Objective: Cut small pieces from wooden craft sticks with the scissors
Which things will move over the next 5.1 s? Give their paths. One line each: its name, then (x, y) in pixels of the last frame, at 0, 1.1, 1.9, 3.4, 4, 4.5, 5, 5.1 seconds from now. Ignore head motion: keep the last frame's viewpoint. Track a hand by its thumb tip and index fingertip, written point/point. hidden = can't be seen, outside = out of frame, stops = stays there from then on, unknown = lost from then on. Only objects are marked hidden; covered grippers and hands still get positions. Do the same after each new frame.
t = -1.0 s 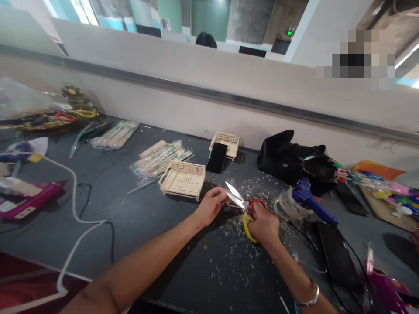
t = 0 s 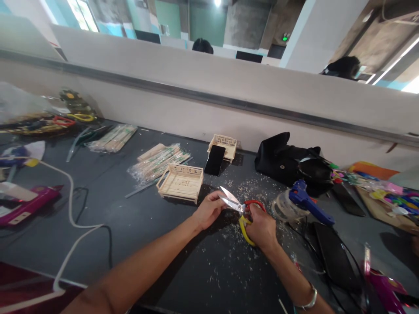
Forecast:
scissors with red and yellow handles: (242, 209) (242, 210) (243, 209) (248, 204) (252, 200) (258, 197) stops
short wooden stick piece: hidden hidden hidden (227, 201) (177, 177) hidden hidden hidden
left hand: (228, 200)/(225, 200) (227, 200)/(224, 200) (226, 199)/(224, 199) (231, 199)/(228, 201) (183, 175)/(184, 175) (222, 192)/(227, 194) (234, 208)/(234, 214) (232, 206)/(234, 211)
right hand: (247, 216)/(245, 214) (248, 218)/(246, 214) (247, 218)/(245, 214) (250, 215)/(247, 210) (253, 209)/(249, 205) stops

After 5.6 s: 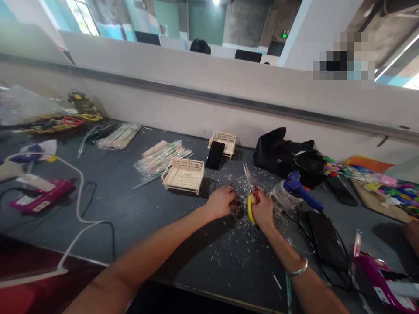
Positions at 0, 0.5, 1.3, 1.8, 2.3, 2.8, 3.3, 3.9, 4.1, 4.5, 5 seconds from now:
scissors with red and yellow handles: (252, 191) (251, 193) (245, 198) (241, 202) (241, 203) (245, 200) (241, 202) stops
thin wooden craft stick: (232, 195) (231, 187) (229, 180) (237, 185) (240, 190) (247, 184) (241, 185) (238, 186) stops
left hand: (235, 204)/(234, 203) (231, 193)/(234, 185) (226, 181)/(223, 181) (233, 190)/(228, 190) (235, 192)/(229, 193) (236, 192)/(233, 189) (234, 190)/(232, 191) (229, 190)/(232, 193) (229, 190)/(232, 193) (230, 190)/(231, 194) (229, 190)/(229, 196)
right hand: (250, 197)/(248, 195) (248, 199)/(246, 192) (243, 205)/(243, 201) (241, 211)/(241, 206) (241, 213)/(240, 207) (242, 212)/(238, 207) (239, 214)/(235, 204) (240, 215)/(236, 201) (240, 215)/(236, 201) (239, 215)/(234, 204) (240, 216)/(235, 200)

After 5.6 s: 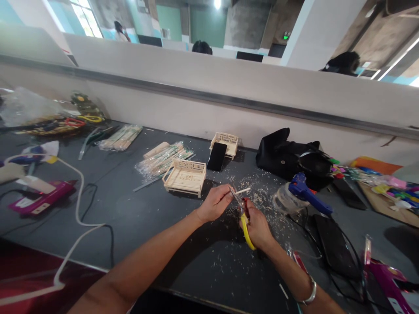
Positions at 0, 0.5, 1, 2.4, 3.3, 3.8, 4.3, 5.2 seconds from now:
scissors with red and yellow handles: (243, 208) (243, 206) (246, 205) (249, 200) (246, 202) stops
thin wooden craft stick: (242, 191) (241, 189) (241, 188) (239, 185) (232, 183) hidden hidden (232, 183)
left hand: (235, 193)/(232, 201) (234, 191)/(231, 199) (234, 188)/(228, 199) (237, 190)/(236, 190) (231, 183)/(229, 185) (233, 185)/(228, 189) (232, 186)/(227, 195) (233, 184)/(234, 188)
right hand: (242, 220)/(237, 206) (242, 218)/(239, 207) (243, 217)/(240, 202) (248, 213)/(246, 203) (247, 215)/(244, 204) (246, 216)/(242, 208) (247, 213)/(246, 208) (246, 217)/(244, 217)

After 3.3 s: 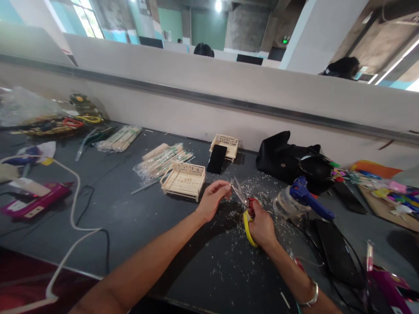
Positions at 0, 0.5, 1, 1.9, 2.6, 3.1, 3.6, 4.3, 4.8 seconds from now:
thin wooden craft stick: (232, 187) hidden hidden (233, 187) (232, 187) (231, 188) (229, 188) (233, 199) (232, 200)
left hand: (231, 187)/(229, 188) (234, 188)/(229, 193) (232, 189)/(227, 199) (234, 188)/(234, 192) (233, 189)/(232, 188) (230, 190)/(229, 190) (228, 190)/(229, 190) (230, 186)/(231, 190) (228, 187)/(224, 187)
right hand: (247, 219)/(244, 207) (246, 220)/(242, 211) (247, 217)/(246, 211) (246, 221)/(245, 221) (248, 229)/(244, 228) (247, 235)/(243, 232) (246, 236)/(243, 231) (249, 220)/(247, 216) (247, 218)/(246, 213)

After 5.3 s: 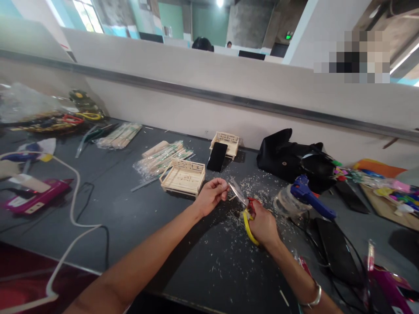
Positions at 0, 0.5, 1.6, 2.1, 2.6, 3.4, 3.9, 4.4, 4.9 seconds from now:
scissors with red and yellow handles: (247, 204) (246, 203) (246, 203) (246, 204) (254, 199) (248, 202) stops
left hand: (230, 185)/(226, 187) (233, 190)/(230, 188) (235, 191)/(233, 191) (235, 190)/(231, 192) (233, 186)/(231, 190) (235, 192)/(231, 191) stops
right hand: (247, 216)/(245, 211) (248, 214)/(247, 210) (248, 212)/(248, 207) (247, 216)/(247, 209) (255, 212)/(253, 207) (251, 211)/(251, 207) stops

